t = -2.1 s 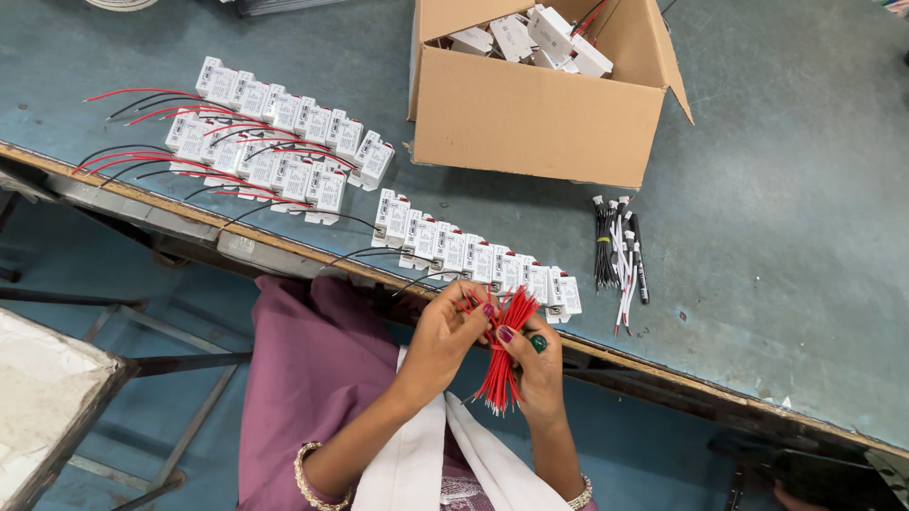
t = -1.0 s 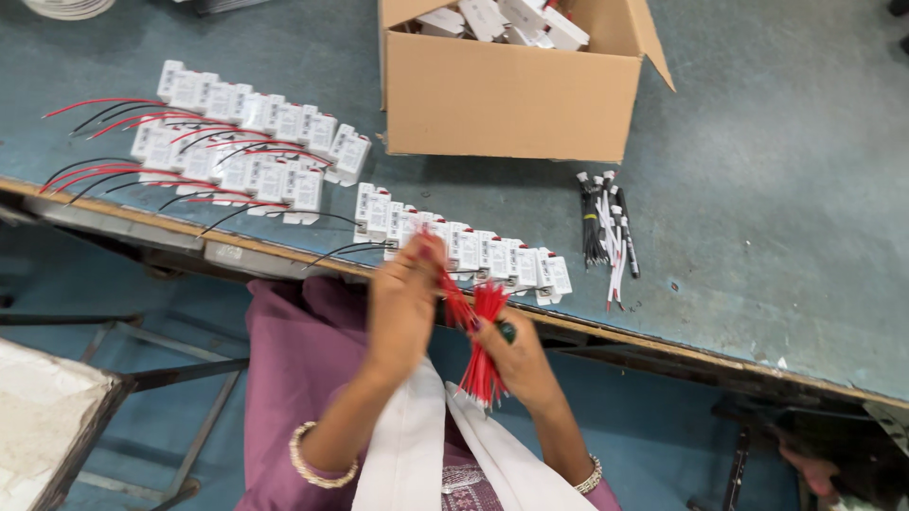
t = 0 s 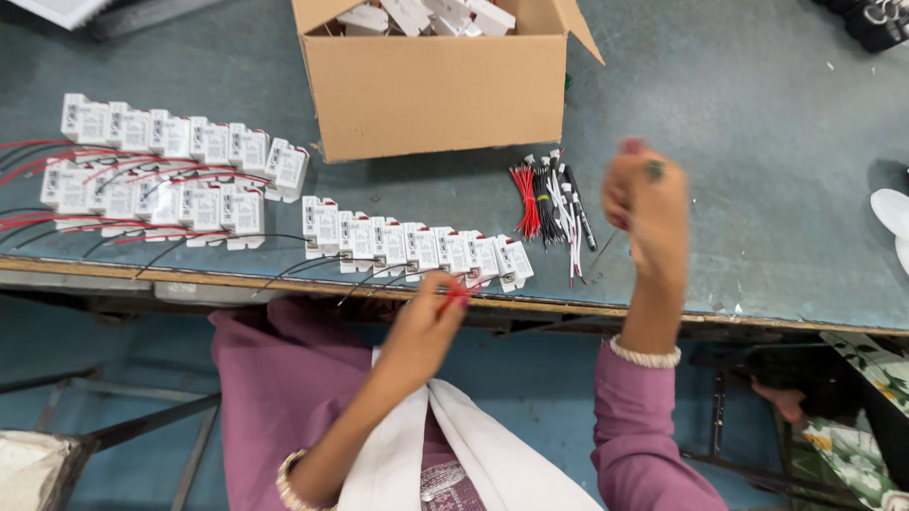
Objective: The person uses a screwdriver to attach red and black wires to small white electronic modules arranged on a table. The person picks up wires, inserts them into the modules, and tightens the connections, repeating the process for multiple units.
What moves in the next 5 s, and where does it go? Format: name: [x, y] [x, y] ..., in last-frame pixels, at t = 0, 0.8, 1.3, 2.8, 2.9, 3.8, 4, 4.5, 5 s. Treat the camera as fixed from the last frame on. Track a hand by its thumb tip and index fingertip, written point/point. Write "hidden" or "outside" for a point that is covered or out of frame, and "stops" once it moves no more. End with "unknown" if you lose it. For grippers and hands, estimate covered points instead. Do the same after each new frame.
green-handled screwdriver: [625, 216] [604, 261] [603, 259] [555, 259] [555, 258] [546, 255] [547, 255] [546, 258] [524, 261]
small bunch of loose red wires: [443, 305] [491, 283] [493, 286] [452, 274] [454, 273] [456, 274] [458, 274] [446, 273] [429, 278]
left hand: [457, 301]/[456, 291] [502, 280]/[495, 274] [505, 281]/[497, 278] [465, 274]/[453, 271] [464, 276]/[453, 274] [467, 277]/[457, 276] [469, 278]/[458, 275] [450, 272]/[445, 269] [438, 279]/[430, 270]
right hand: [631, 161]/[621, 184] [688, 219]/[656, 266] [680, 213]/[654, 263] [619, 209]/[605, 257] [620, 207]/[607, 257] [596, 202]/[593, 251] [599, 200]/[595, 251] [602, 202]/[598, 252] [580, 204]/[576, 252]

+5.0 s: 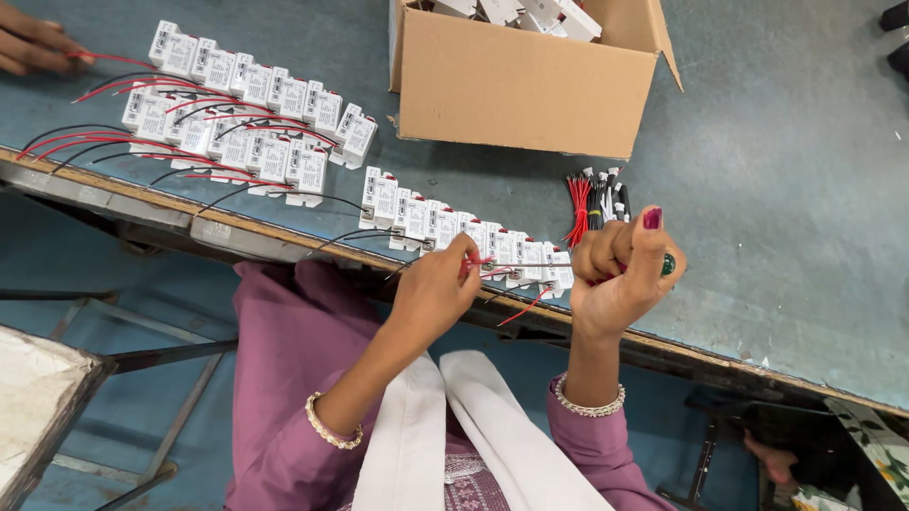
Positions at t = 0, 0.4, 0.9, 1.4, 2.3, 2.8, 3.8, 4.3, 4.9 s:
green-handled screwdriver: [582, 265] [578, 267] [577, 266] [576, 264] [555, 256] [547, 254] [540, 252] [519, 242] [513, 239]
small bunch of loose red wires: [467, 265] [457, 263] [461, 260] [465, 261] [438, 252] [437, 248] [437, 249] [411, 244] [405, 244]
left hand: [476, 268]/[470, 257] [471, 275]/[464, 267] [472, 271]/[464, 266] [474, 271]/[468, 264] [444, 251]/[440, 234] [450, 260]/[445, 254] [452, 258]/[446, 255] [418, 245]/[415, 232] [421, 249]/[417, 241]
right hand: [657, 219]/[636, 268] [659, 219]/[637, 269] [656, 215]/[637, 267] [646, 210]/[627, 263] [643, 201]/[621, 258] [622, 196]/[605, 251] [603, 197]/[596, 248] [600, 176]/[585, 234] [587, 172]/[576, 232]

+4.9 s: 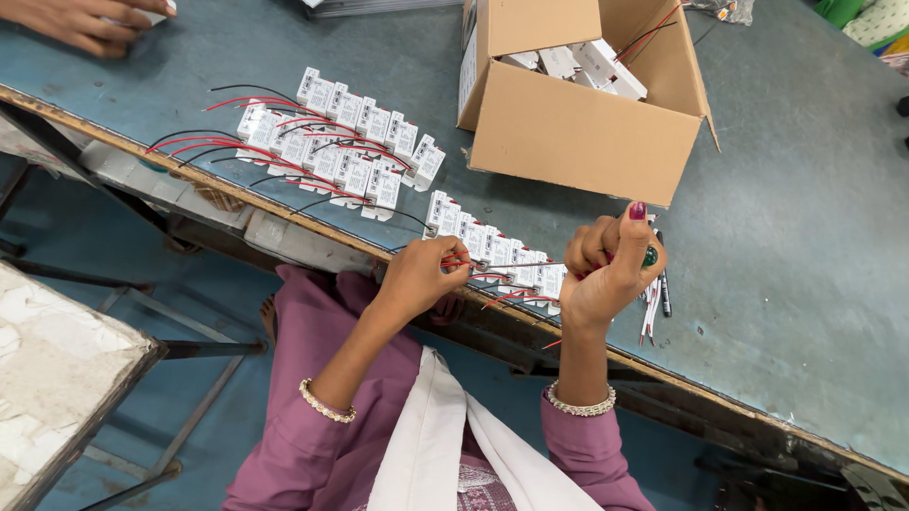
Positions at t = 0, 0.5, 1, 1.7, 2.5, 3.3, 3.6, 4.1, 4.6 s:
green-handled screwdriver: [568, 263] [556, 262] [554, 264] [555, 253] [535, 245] [529, 244] [525, 246] [522, 242] [495, 218]
small bunch of loose red wires: [452, 263] [454, 261] [460, 263] [411, 231] [434, 236] [425, 243] [427, 246] [426, 247] [403, 227]
left hand: [466, 268]/[462, 260] [466, 268]/[463, 261] [470, 268]/[466, 262] [416, 227]/[421, 219] [449, 240]/[446, 237] [439, 257]/[437, 256] [441, 259]/[437, 258] [432, 238]/[436, 243] [412, 222]/[407, 216]
right hand: [643, 211]/[624, 262] [615, 211]/[602, 265] [608, 212]/[598, 267] [632, 203]/[610, 256] [603, 187]/[588, 244] [587, 185]/[580, 242] [580, 187]/[573, 243] [585, 181]/[572, 235] [550, 153]/[540, 195]

